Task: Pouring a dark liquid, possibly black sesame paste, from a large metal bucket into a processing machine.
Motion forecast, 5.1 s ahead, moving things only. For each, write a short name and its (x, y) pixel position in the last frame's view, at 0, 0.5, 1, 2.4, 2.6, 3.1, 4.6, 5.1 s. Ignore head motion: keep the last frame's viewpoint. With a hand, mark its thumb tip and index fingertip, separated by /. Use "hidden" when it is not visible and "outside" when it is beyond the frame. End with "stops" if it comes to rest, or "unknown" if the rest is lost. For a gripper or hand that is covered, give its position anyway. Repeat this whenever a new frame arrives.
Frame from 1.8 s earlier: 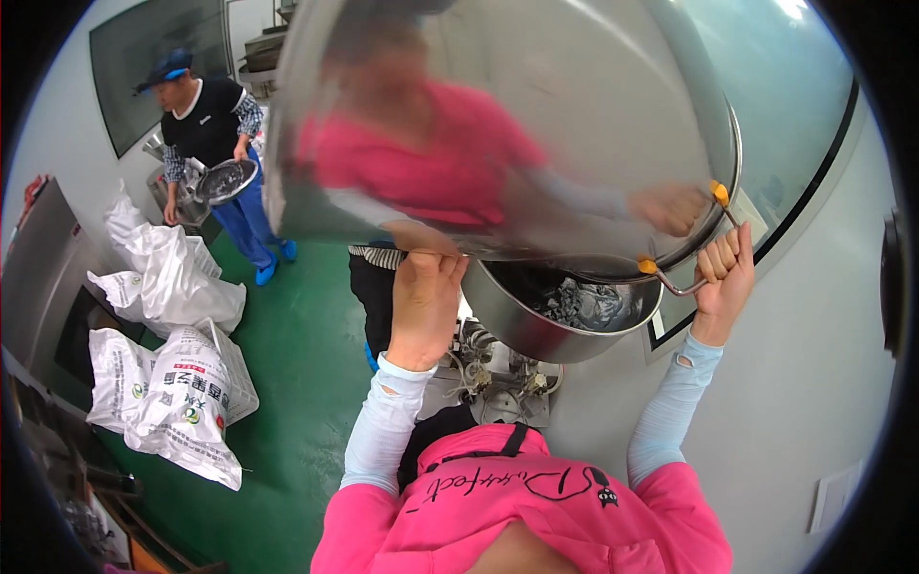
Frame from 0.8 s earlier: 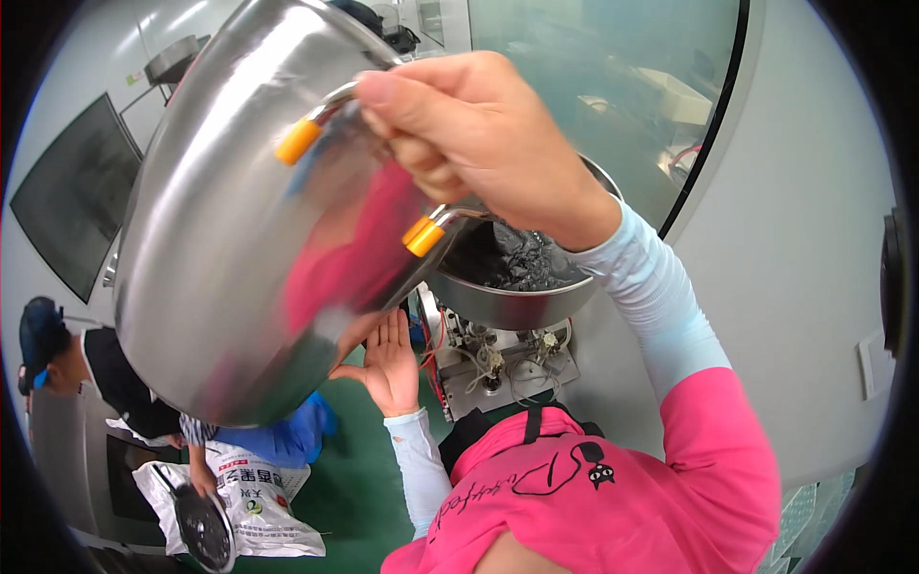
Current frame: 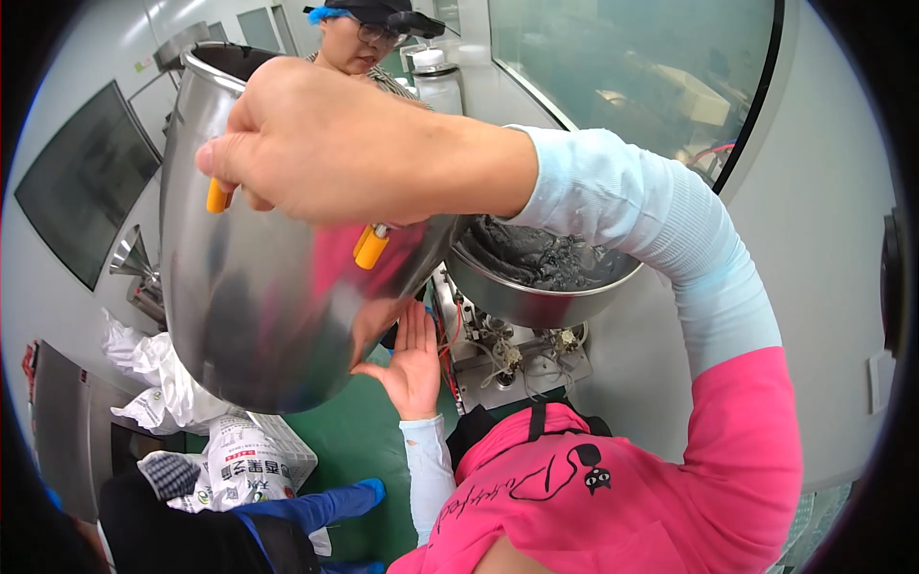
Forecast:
large stainless steel bucket: (294, 251) (304, 205) (308, 186) (340, 160) (319, 180) (320, 174) stops
left hand: (348, 367)/(407, 308) (294, 412)/(312, 397) (142, 321)/(166, 247) (118, 203)/(164, 144) (121, 209)/(159, 153) (129, 206)/(163, 147) (141, 190)/(173, 125) (147, 194)/(178, 123)
right hand: (224, 148)/(273, 194) (183, 208)/(217, 218) (205, 294)/(209, 293) (479, 373)/(463, 349) (394, 361)/(403, 318) (387, 354)/(391, 312) (387, 354)/(383, 309) (385, 352)/(382, 309)

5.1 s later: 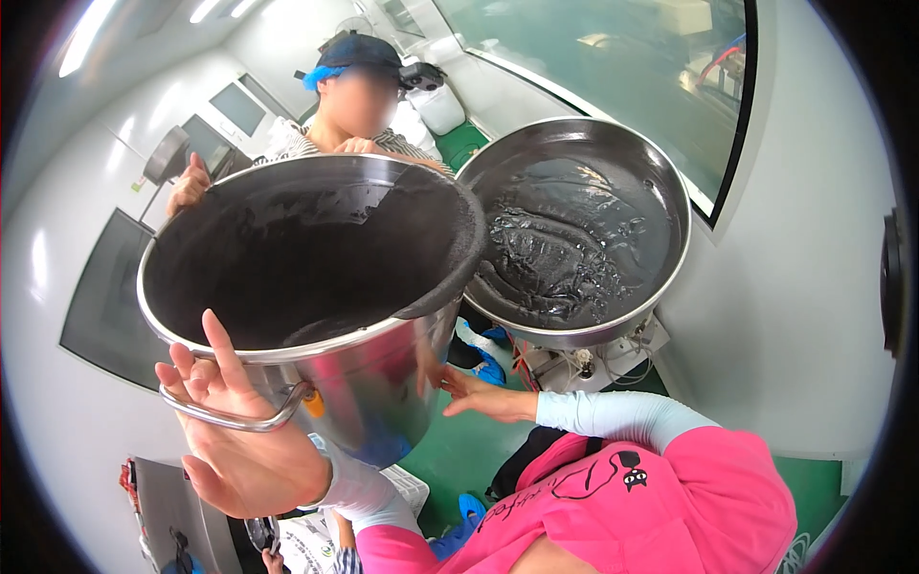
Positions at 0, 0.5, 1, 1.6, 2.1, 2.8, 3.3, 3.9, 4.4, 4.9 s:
large stainless steel bucket: (319, 298) (322, 309) (329, 312) (329, 311) (328, 309) (326, 322) (322, 313) (318, 302) stops
left hand: (183, 462)/(167, 369) (226, 494)/(176, 373) (235, 443)/(190, 347) (241, 427)/(190, 340) (245, 428)/(195, 345) (280, 451)/(212, 361) (248, 465)/(197, 381) (221, 447)/(185, 379) unknown
right hand: (447, 414)/(436, 367) (449, 417)/(437, 369) (447, 423)/(428, 385) (449, 424)/(424, 385) (450, 421)/(425, 381) (457, 419)/(432, 388) (467, 407)/(447, 367) (463, 403)/(446, 357) unknown

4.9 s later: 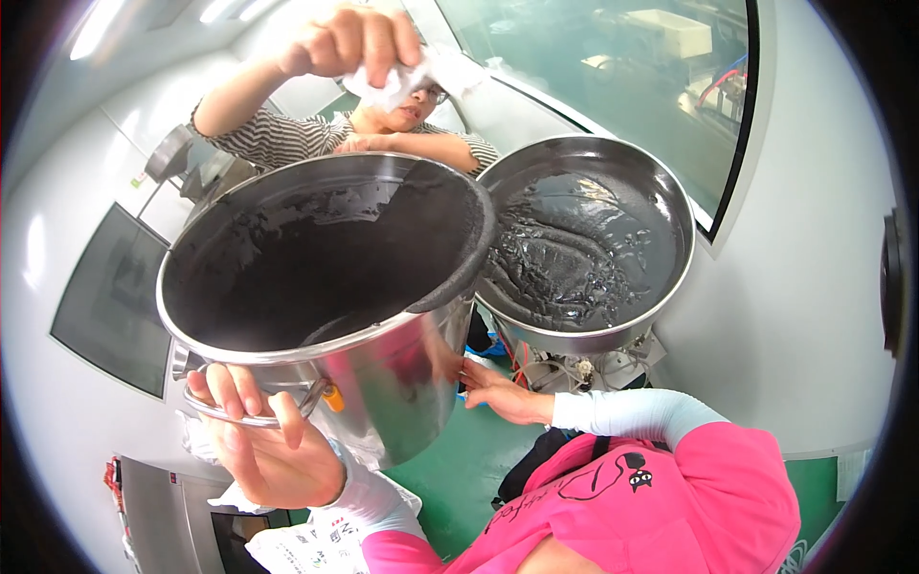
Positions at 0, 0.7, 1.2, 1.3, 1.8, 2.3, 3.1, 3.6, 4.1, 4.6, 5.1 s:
large stainless steel bucket: (333, 301) (334, 305) (331, 305) (330, 307) (330, 301) (325, 309) (327, 307) (324, 312) (323, 313) (316, 333) (335, 357)
right hand: (472, 404)/(455, 361) (465, 410)/(447, 366) (459, 406)/(449, 372) (458, 405)/(451, 370) (458, 405)/(449, 371) (458, 405)/(450, 374) (459, 405)/(450, 372) (459, 401)/(452, 369) (470, 396)/(460, 362) (477, 390)/(482, 352) (521, 453)/(524, 425)

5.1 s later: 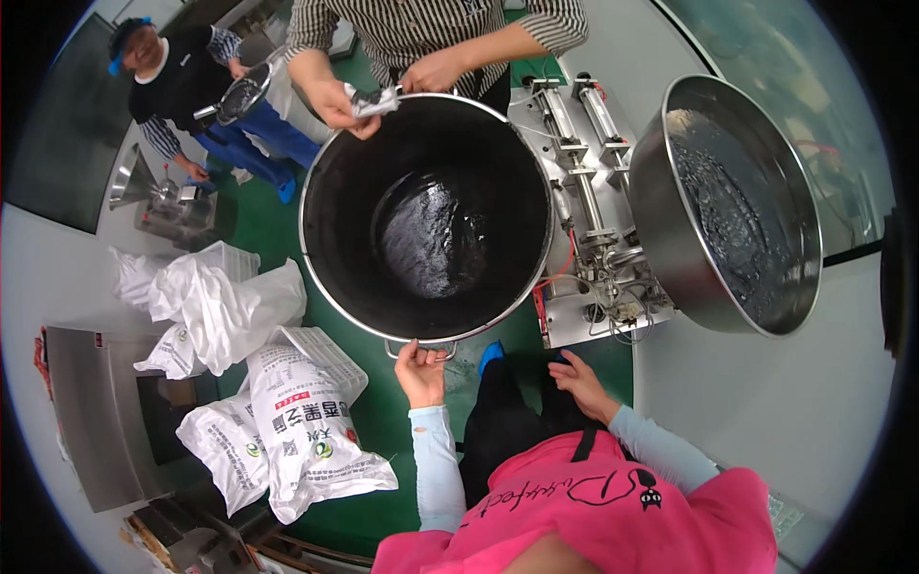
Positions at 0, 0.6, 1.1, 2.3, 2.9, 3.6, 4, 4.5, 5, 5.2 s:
large stainless steel bucket: (427, 220) (414, 259) (404, 266) (334, 231) stops
left hand: (413, 342)/(412, 350) (416, 331)/(418, 335) (411, 331)/(413, 334) (444, 391)/(450, 386) (431, 399)/(435, 395) (438, 396)/(442, 392) (445, 410)/(448, 405) (444, 413)/(448, 408) (423, 420)/(427, 415) (401, 414)/(407, 408)
right hand: (561, 386)/(563, 350) (573, 391)/(580, 366) (576, 404)/(584, 381) (590, 367)/(591, 338) (581, 351)/(581, 321) (584, 355)/(581, 326) (586, 356)/(581, 326) (576, 353)/(571, 323) (537, 351)/(531, 323) (507, 348)/(505, 317)

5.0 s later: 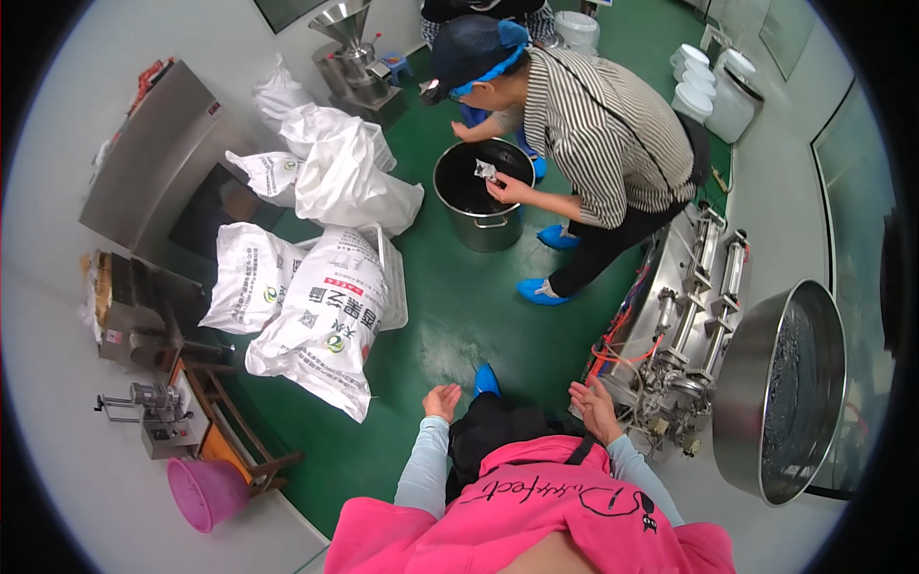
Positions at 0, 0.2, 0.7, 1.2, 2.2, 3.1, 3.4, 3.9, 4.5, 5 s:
left hand: (442, 386)/(446, 385) (429, 367)/(435, 367) (448, 350)/(452, 352) (477, 364)/(479, 363) (449, 375)/(452, 372) (426, 365)/(427, 365) (426, 356)/(428, 357) (423, 350)/(420, 353) (427, 337)/(422, 341) (426, 332)/(421, 336)
right hand: (583, 398)/(591, 375) (567, 378)/(578, 356) (565, 391)/(577, 370) (592, 417)/(599, 396) (571, 383)/(575, 361) (543, 364)/(550, 343) (545, 338)/(549, 321) (566, 298)/(565, 287) (580, 301)/(582, 298) (564, 285)/(569, 284)

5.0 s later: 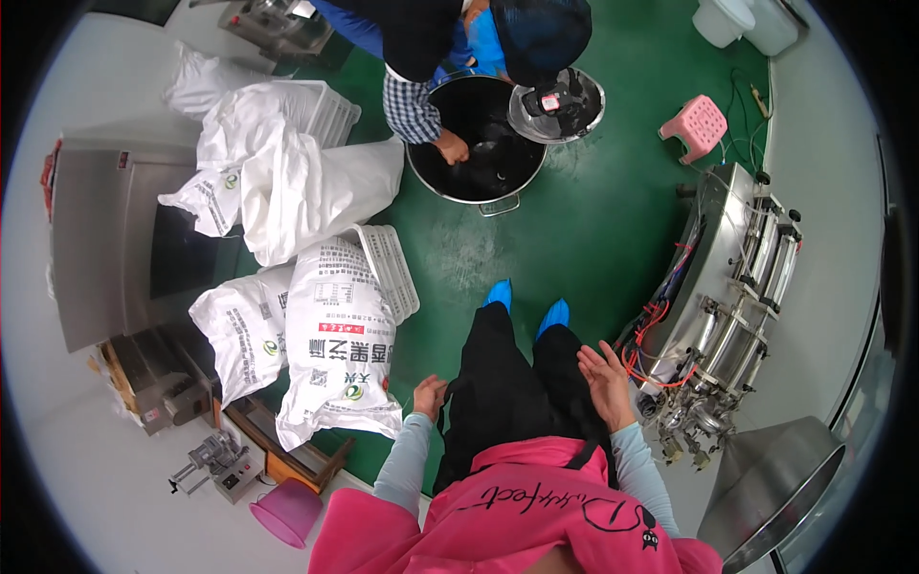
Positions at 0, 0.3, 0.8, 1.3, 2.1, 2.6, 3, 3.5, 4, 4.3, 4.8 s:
left hand: (442, 382)/(437, 375) (446, 380)/(442, 374) (440, 366)/(436, 357) (443, 367)/(441, 359) (443, 375)/(444, 379) (443, 351)/(441, 354) (438, 352)/(434, 355) (439, 349)/(435, 352) (447, 350)/(443, 354) (442, 352)/(439, 355) (437, 351)/(435, 354)

